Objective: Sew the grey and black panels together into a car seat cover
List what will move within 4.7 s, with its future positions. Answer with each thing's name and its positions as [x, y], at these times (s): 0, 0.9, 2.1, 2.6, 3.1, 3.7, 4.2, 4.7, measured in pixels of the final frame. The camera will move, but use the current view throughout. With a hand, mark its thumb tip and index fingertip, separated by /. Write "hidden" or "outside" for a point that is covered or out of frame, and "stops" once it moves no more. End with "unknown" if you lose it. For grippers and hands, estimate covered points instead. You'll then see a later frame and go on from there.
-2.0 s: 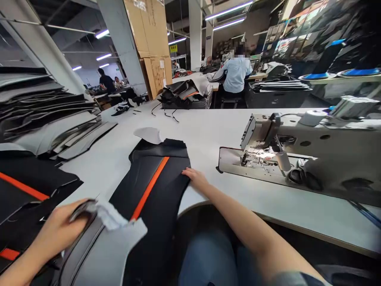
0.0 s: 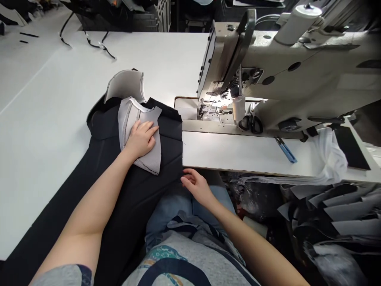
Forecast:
black seat cover panel with orange stripe: [122, 187] [116, 189] [116, 184] [113, 181] [112, 180] [110, 181] [114, 179] [115, 177]
left hand: [152, 136]/[158, 128] [149, 138]/[155, 132] [147, 138]/[155, 134] [175, 180]/[176, 179] [174, 179]/[172, 180] [165, 169]/[165, 173] [168, 167]/[171, 167] [173, 175]/[175, 175]
right hand: [184, 177]/[182, 174] [180, 180]/[179, 180] [177, 181]/[175, 182] [174, 182]/[174, 181] [173, 180]/[173, 182] [171, 181]/[173, 182] [175, 180]/[176, 180] [175, 179]/[176, 179]

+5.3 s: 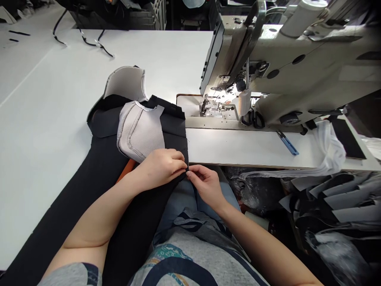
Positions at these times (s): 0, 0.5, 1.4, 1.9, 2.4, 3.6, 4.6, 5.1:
grey fabric panel: [141, 131] [141, 131] [141, 131] [141, 131] [141, 131] [141, 131] [123, 131] [114, 132]
left hand: [187, 169]/[185, 169] [178, 166]/[177, 168] [182, 150]/[182, 153] [172, 142]/[174, 141] [187, 158]/[194, 149] [164, 165]/[176, 160] [131, 135]/[139, 135] [44, 186]/[64, 180]
right hand: [187, 173]/[185, 172] [185, 166]/[184, 154] [184, 166]/[180, 156] [189, 172]/[186, 171] [191, 178]/[189, 179] [181, 179]/[188, 186] [189, 192]/[189, 198] [182, 227]/[183, 227]

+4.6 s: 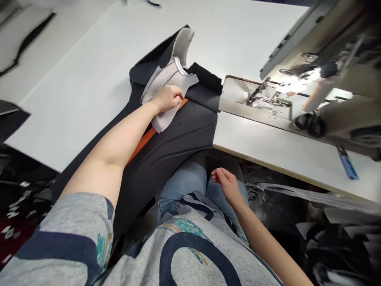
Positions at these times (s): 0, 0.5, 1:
black seat cover panel with orange stripe: [152, 139] [152, 139] [134, 142]
grey fabric panel: [167, 94] [158, 93] [158, 93]
left hand: [176, 97]/[182, 100] [106, 114]/[118, 117] [215, 144]/[209, 143]
right hand: [217, 168]/[212, 175] [195, 199]/[194, 200] [226, 208]/[220, 207]

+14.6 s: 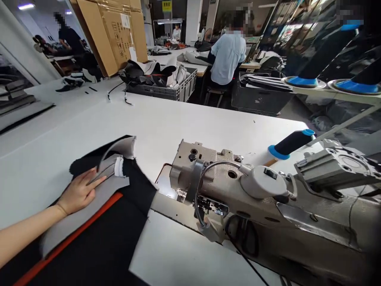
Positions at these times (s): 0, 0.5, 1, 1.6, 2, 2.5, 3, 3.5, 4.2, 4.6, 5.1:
black seat cover panel with orange stripe: [95, 222] [53, 266] [66, 255] [100, 233] [102, 235] [104, 235] [99, 245] [85, 255] [111, 236] [105, 241] [102, 241]
grey fabric panel: [86, 203] [86, 210] [82, 214] [128, 203] [130, 215] [141, 202] [131, 211] [122, 250] [140, 238] [134, 244] [139, 246]
left hand: [93, 191]/[105, 178] [93, 198]/[108, 192] [93, 204]/[103, 192] [134, 177]/[146, 170] [153, 197]/[160, 189] [168, 193]/[167, 192] [152, 207]/[153, 186] [144, 203]/[157, 198] [161, 201]/[169, 201] [157, 201]/[167, 197] [155, 216]/[169, 209]

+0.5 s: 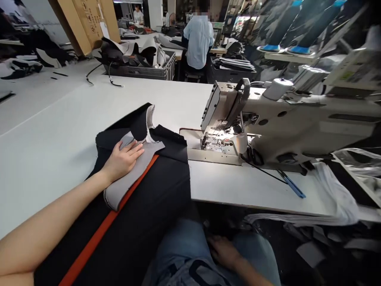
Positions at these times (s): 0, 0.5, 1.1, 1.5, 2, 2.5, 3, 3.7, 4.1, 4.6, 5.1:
black seat cover panel with orange stripe: [122, 211] [131, 200] [156, 176] [160, 174] [162, 174] [163, 178] [155, 187] [170, 171] [169, 173] [165, 176] [165, 173]
grey fabric panel: [131, 168] [130, 171] [165, 157] [172, 162] [175, 155] [173, 159] [177, 183] [189, 171] [188, 174] stops
left hand: [134, 158]/[144, 152] [138, 160]/[141, 152] [164, 137]/[170, 131] [184, 149]/[187, 143] [194, 145]/[192, 146] [187, 155]/[182, 140] [180, 152]/[187, 149] [194, 147]/[198, 148] [193, 145]/[197, 144] [193, 158]/[200, 153] [196, 148]/[199, 145]

